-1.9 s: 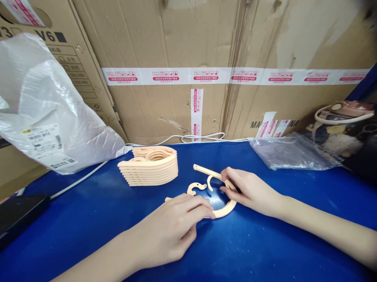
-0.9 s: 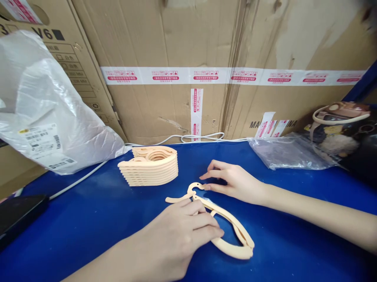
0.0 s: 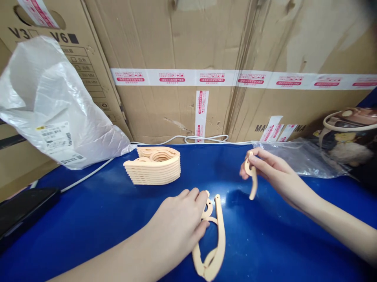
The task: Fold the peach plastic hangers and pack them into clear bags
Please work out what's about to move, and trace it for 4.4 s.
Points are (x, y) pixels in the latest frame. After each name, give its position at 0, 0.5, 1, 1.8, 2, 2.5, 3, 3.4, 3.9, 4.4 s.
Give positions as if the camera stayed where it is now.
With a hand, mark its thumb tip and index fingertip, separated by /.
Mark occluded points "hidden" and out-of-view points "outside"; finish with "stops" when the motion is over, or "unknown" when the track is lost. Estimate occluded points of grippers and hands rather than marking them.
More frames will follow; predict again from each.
peach folding plastic hanger: (210, 239) (203, 206) (202, 210) (209, 208) (209, 201) (211, 197) (212, 199) stops
small peach hook clip: (252, 172) (237, 202) (239, 189) (232, 190) (232, 190) (239, 195) (236, 200) (235, 199) (235, 198) (235, 201)
left hand: (201, 219)/(203, 210) (201, 187)/(203, 189) (200, 185)/(200, 190) (219, 223)/(215, 224) (218, 214)/(211, 218) (216, 209)/(217, 213) (214, 211)/(221, 207) (213, 211)/(220, 212) (214, 210)/(219, 206) (213, 211)/(220, 207)
right hand: (247, 158)/(244, 165) (229, 216)/(234, 210) (236, 200)/(231, 202) (234, 187)/(244, 202) (234, 187)/(242, 203) (231, 199)/(235, 209) (231, 204)/(239, 209) (232, 207)/(239, 207) (227, 201)/(237, 212) (228, 205)/(238, 210)

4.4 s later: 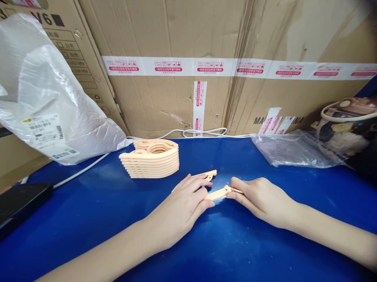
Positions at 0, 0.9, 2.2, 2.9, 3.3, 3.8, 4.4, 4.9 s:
peach folding plastic hanger: (212, 190) (213, 192) (205, 206) (209, 211) (203, 204) (215, 209) (218, 209) (217, 191)
small peach hook clip: (235, 190) (237, 192) (241, 203) (235, 215) (227, 199) (219, 184) hidden hidden
left hand: (212, 200)/(220, 196) (212, 202)/(222, 197) (197, 192)/(208, 191) (201, 188)/(206, 181) (187, 188)/(208, 181) (187, 191)/(207, 182) (208, 223)/(215, 183) (206, 209)/(210, 187)
right hand: (228, 193)/(238, 199) (230, 196)/(238, 197) (240, 209)/(240, 212) (231, 232)/(226, 219) (236, 214)/(220, 214) (230, 192)/(224, 191) (227, 208)/(215, 194) (229, 182)/(239, 193)

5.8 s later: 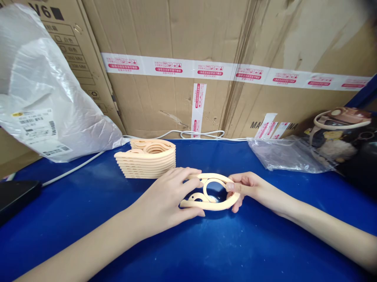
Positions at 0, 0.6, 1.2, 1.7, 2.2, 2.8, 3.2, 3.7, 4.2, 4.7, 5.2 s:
peach folding plastic hanger: (211, 193) (209, 176) (151, 144) (149, 145) stops
left hand: (204, 212)/(204, 188) (194, 193)/(202, 164) (143, 152)/(146, 133) (145, 150)/(147, 136) (143, 150)/(147, 136) (138, 138)/(145, 128) (132, 137)/(133, 133) (209, 215)/(215, 181) unknown
right hand: (223, 185)/(224, 194) (236, 166)/(222, 174) (222, 196)/(212, 176) (222, 196)/(212, 176) (222, 196)/(212, 176) (222, 196)/(212, 176) (222, 196)/(212, 176) (221, 196)/(212, 173) (221, 198)/(211, 173) (265, 166)/(266, 159) (279, 161)/(271, 160)

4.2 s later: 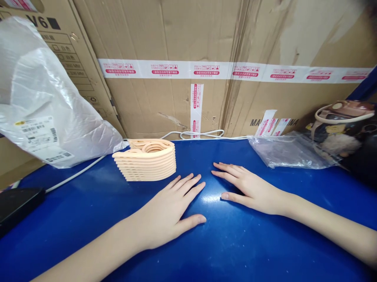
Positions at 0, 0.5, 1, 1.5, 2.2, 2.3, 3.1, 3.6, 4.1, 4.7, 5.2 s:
clear plastic bag: (290, 151) (288, 147) (289, 146) (283, 146) (235, 191) (236, 192) (223, 200) (230, 197) (236, 206) (235, 214) (224, 214)
right hand: (222, 198)/(211, 173) (266, 163)/(267, 157) (280, 158)/(272, 157) (279, 142)/(274, 140) (243, 250)/(233, 237) (239, 248)/(232, 238) (242, 188)/(228, 184) (245, 187)/(231, 162) (244, 192)/(232, 195) (246, 231)/(214, 187) (277, 228)/(233, 186)

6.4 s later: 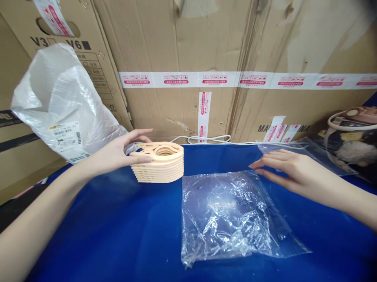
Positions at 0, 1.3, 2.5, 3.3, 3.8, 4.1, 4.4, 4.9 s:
peach folding plastic hanger: (159, 150) (229, 203) (230, 206) (232, 201) (232, 204) (233, 206) (234, 212) (234, 214)
left hand: (155, 152)/(155, 131) (217, 204)/(217, 198) (226, 236)/(227, 190) (215, 218)/(223, 185) (222, 229)/(222, 180) (219, 226)/(223, 181) (227, 242)/(226, 186) (226, 242)/(226, 187)
right hand: (260, 174)/(251, 171) (245, 194)/(244, 197) (246, 207)/(229, 171) (245, 191)/(234, 203) (246, 195)/(232, 205) (246, 198)/(229, 189) (249, 244)/(229, 181) (247, 243)/(228, 182)

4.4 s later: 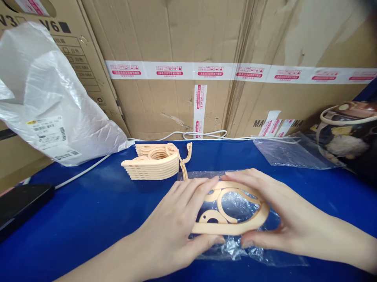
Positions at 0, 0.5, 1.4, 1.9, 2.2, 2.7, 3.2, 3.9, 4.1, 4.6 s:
peach folding plastic hanger: (230, 208) (230, 210) (289, 188) (262, 193) (248, 195) (229, 193) (209, 191) (208, 192) (213, 192) (213, 193)
clear plastic bag: (242, 227) (242, 227) (234, 218) (238, 217) (240, 220) (236, 219) (235, 218) (237, 220) (240, 222) (240, 223)
left hand: (222, 238)/(221, 182) (222, 238)/(221, 183) (220, 246)/(210, 180) (220, 252)/(217, 191) (228, 274)/(236, 215) outside/(239, 226) outside/(232, 215) outside/(231, 213) (235, 271)/(228, 210) outside/(227, 209)
right hand: (244, 240)/(224, 177) (242, 238)/(223, 178) (286, 181)/(277, 155) unknown

